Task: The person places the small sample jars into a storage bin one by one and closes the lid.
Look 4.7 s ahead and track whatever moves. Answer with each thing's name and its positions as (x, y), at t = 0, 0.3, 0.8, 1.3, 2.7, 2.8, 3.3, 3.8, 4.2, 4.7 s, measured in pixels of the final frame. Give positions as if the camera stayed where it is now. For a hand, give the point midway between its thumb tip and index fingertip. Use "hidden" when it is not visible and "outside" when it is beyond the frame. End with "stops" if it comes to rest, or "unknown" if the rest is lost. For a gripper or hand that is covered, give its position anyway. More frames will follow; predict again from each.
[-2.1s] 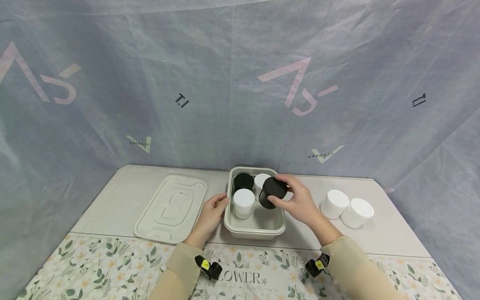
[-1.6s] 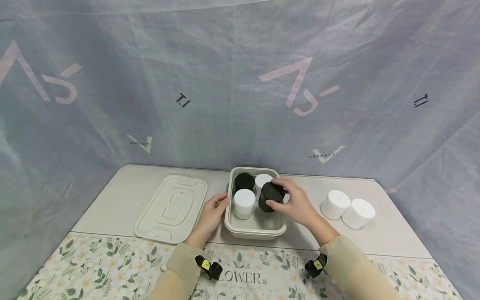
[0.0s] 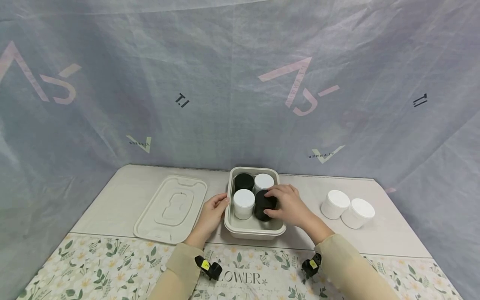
right hand: (265, 204) (265, 203) (265, 202) (278, 200) (329, 199) (331, 198) (336, 198) (337, 197) (336, 197) (333, 196)

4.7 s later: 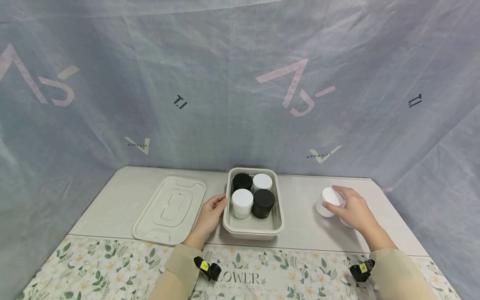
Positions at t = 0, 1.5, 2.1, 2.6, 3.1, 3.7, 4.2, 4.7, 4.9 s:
white sample jar: (329, 202) (302, 197) (287, 197) (273, 203) (261, 209) (251, 215) (243, 217) (239, 219) (239, 219)
right hand: (331, 195) (304, 191) (289, 191) (274, 197) (260, 205) (247, 212) (242, 217) stops

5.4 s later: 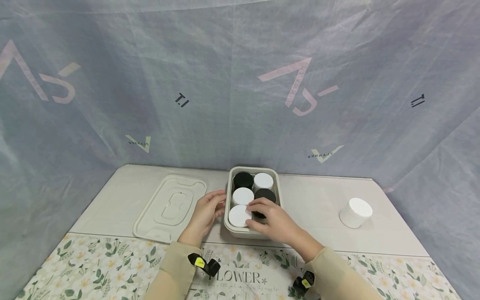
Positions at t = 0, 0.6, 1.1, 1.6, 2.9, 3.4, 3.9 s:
right hand: (247, 216) (268, 212) (288, 209) (304, 206) (347, 201) (357, 201) (364, 202)

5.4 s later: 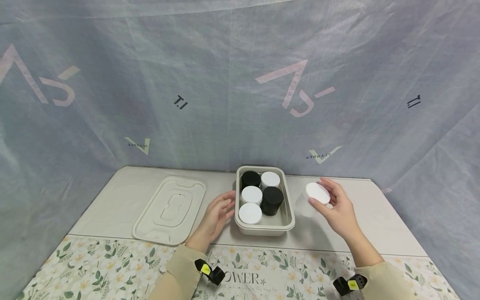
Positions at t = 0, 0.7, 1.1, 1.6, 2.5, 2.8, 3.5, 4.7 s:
white sample jar: (314, 197) (288, 204) (281, 205) (277, 210) (274, 215) stops
left hand: (233, 197) (229, 194) (228, 194) (228, 193) (226, 194) (211, 192) (169, 190) (152, 197)
right hand: (317, 190) (288, 195) (280, 198) (275, 204) (271, 211) (262, 200) (220, 193) (195, 210)

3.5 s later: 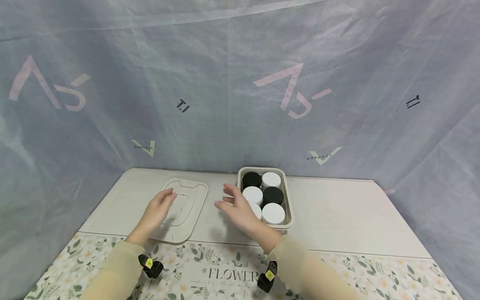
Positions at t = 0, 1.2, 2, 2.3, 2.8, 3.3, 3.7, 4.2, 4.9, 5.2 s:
beige bin lid: (175, 210) (177, 209) (184, 204) (189, 202) (194, 196) (202, 201) (207, 202) (211, 198) (223, 198) (233, 193)
left hand: (172, 190) (156, 197) (159, 190) (163, 185) (171, 181) (196, 186) (203, 186) (193, 198) (196, 194) (206, 189)
right hand: (220, 193) (197, 210) (206, 210) (207, 210) (202, 194) (200, 184) (209, 185) (224, 182) (245, 182) (256, 181)

